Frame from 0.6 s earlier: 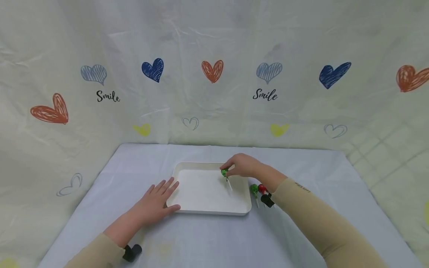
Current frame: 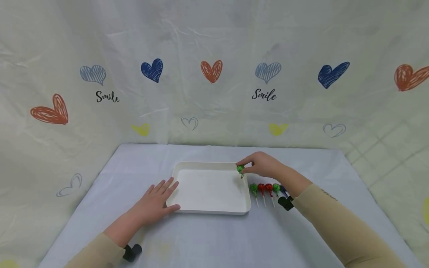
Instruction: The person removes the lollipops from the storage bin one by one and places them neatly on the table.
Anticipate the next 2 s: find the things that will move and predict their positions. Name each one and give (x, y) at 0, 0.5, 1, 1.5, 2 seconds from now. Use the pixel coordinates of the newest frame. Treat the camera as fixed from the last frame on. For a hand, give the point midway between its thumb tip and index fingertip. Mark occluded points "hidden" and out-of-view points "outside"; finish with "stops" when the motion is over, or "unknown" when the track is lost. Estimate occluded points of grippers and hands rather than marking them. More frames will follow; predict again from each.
green lollipop: (240, 170) (259, 172) (284, 179) (306, 184) hidden
right hand: (245, 171) (264, 173) (288, 180) (310, 186) unknown

